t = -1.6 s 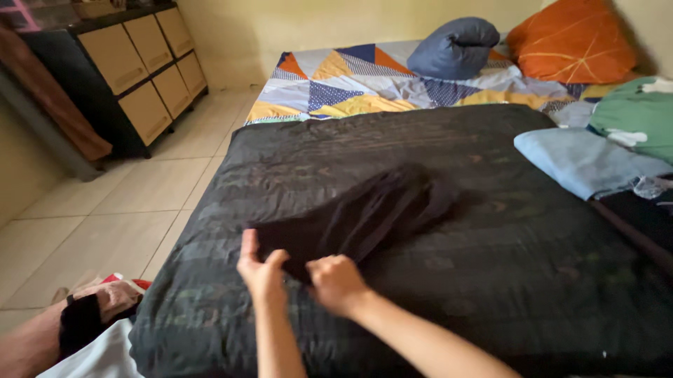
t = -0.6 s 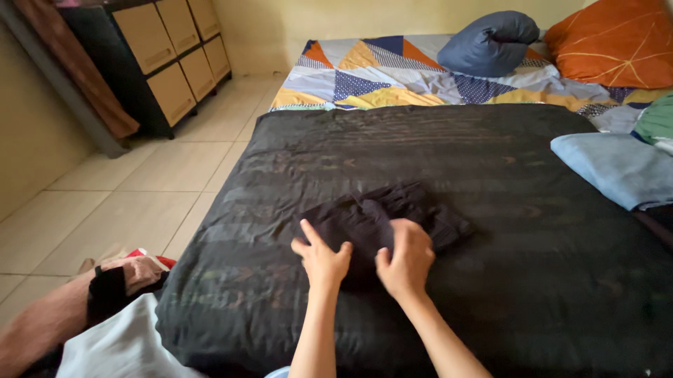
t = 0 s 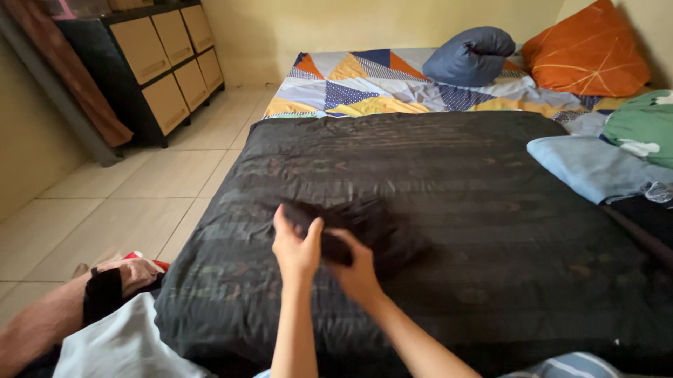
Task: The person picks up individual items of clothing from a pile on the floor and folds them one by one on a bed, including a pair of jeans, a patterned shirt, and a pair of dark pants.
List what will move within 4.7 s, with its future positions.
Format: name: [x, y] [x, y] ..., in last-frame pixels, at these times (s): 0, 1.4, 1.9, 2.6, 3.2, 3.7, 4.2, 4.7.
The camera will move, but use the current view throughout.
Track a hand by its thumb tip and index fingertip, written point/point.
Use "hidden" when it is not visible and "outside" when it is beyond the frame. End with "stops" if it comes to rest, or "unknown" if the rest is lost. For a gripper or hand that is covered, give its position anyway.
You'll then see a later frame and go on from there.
black garment: [352, 233] [386, 227] [388, 234] [379, 232] [371, 236] [426, 228] outside outside
left hand: [318, 223]/[284, 206] [378, 224]/[357, 208] [356, 210]/[334, 207] [376, 228]/[366, 208] [341, 234]/[316, 245] [394, 226]/[403, 223] outside outside
right hand: [331, 259]/[331, 233] [390, 245]/[391, 225] [416, 230]/[431, 215] [388, 246]/[404, 218] [403, 219]/[401, 228] [463, 213]/[456, 213] outside outside

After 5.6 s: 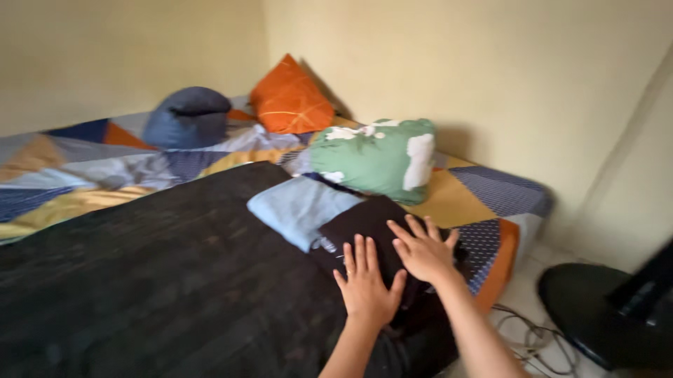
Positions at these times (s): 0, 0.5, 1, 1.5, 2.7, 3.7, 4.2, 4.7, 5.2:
black garment: [381, 242] [343, 259] stops
left hand: [401, 276]/[363, 239] outside unknown
right hand: [394, 242]/[390, 223] [218, 358]/[213, 340] unknown

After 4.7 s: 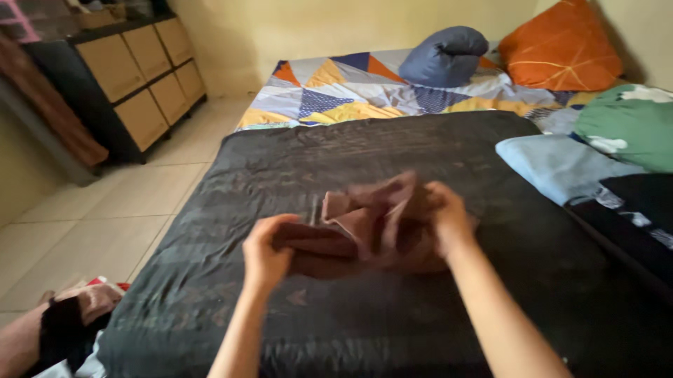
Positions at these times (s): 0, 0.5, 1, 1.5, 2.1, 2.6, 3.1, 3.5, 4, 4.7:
brown pants: [363, 233] [355, 262] [345, 267] [332, 267] [335, 269] [356, 240] [364, 194] [358, 72] [381, 158] [395, 235]
left hand: [283, 246]/[291, 218] [272, 255]/[271, 240] [436, 276]/[408, 212] [365, 260]/[371, 248] [330, 280]/[339, 237] [323, 199]/[304, 161] [294, 109]/[291, 122] [304, 27]/outside [281, 64]/outside [270, 127]/[307, 122]
right hand: [427, 198]/[417, 189] [504, 218]/[491, 212] [478, 263]/[459, 237] [446, 241]/[450, 217] [459, 236]/[446, 216] [467, 196]/[444, 148] [472, 85]/[479, 80] outside outside [514, 112]/[498, 123]

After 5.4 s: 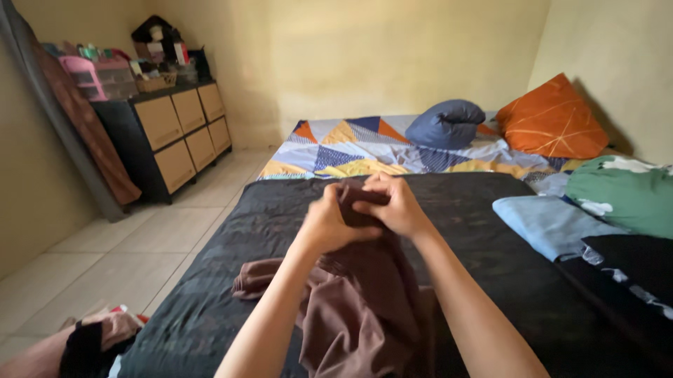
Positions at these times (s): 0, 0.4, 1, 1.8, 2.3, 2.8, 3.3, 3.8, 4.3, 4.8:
brown pants: [357, 294] [335, 277] [257, 263] [339, 279] [347, 285] [356, 265] [361, 264] [359, 260] [362, 262] [347, 259]
left hand: [366, 211]/[339, 188] [295, 198]/[295, 174] [142, 167]/[156, 156] [232, 270]/[206, 261] [330, 319]/[324, 286] [323, 287]/[320, 260] [316, 280]/[313, 270] [318, 280]/[319, 273] [299, 277]/[301, 267] [271, 231]/[273, 221]
right hand: [361, 209]/[364, 196] [350, 244]/[340, 207] [347, 307]/[325, 281] [435, 250]/[421, 237] [413, 236]/[413, 237] [388, 239]/[386, 235] [370, 287]/[371, 276] [390, 267]/[391, 261] [403, 277]/[389, 262] [395, 308]/[399, 301]

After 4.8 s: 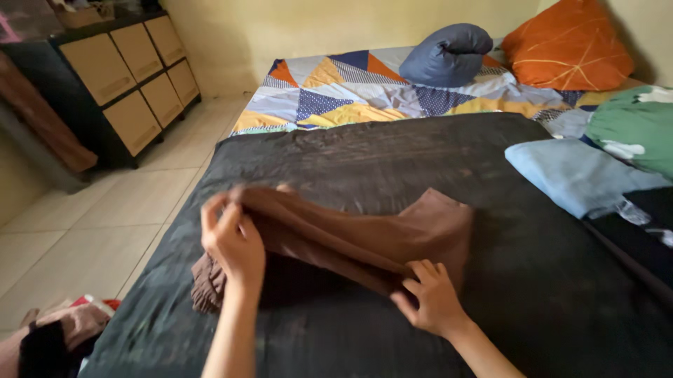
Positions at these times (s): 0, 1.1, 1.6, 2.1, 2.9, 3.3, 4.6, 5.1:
brown pants: [342, 244] [359, 251] [356, 260] [365, 262] [374, 263] [380, 260] [358, 231] [355, 150]
left hand: [240, 217]/[241, 204] [200, 215]/[205, 202] [185, 215]/[186, 210] unknown
right hand: [402, 294]/[405, 285] [555, 209]/[552, 196] [569, 240]/[568, 225] [559, 226]/[585, 231] [533, 246]/[533, 237] [561, 220]/[559, 219] [550, 185]/[555, 155] [579, 141]/[571, 127]

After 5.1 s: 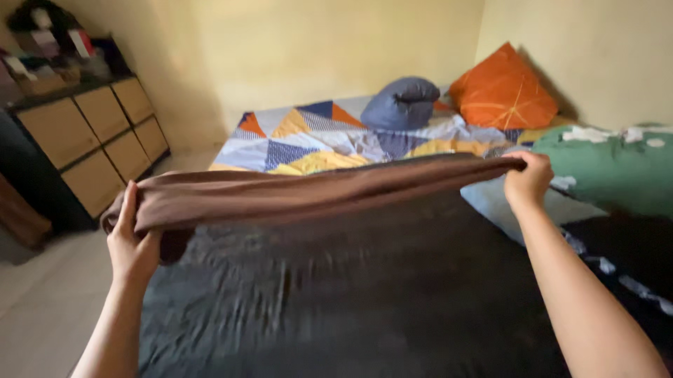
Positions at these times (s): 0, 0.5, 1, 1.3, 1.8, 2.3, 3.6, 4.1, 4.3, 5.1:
brown pants: [305, 196] [314, 282] [310, 299] [304, 311] [311, 305] [357, 292] [349, 289] [340, 289] [347, 288] [314, 292]
left hand: [155, 227]/[134, 188] [206, 317]/[172, 306] [204, 351]/[188, 324] [207, 346]/[183, 332] [242, 307]/[236, 281] [239, 258]/[238, 238] [181, 323]/[176, 336] [129, 312]/[137, 307] [135, 298]/[137, 292] [117, 310]/[76, 309]
right hand: [515, 172]/[507, 160] [505, 268]/[511, 260] [529, 293]/[534, 294] [543, 296]/[561, 293] [495, 250]/[485, 241] [479, 236]/[481, 234] [273, 320]/[267, 296] [259, 328]/[251, 308] [260, 328]/[251, 308] [265, 329]/[257, 307]

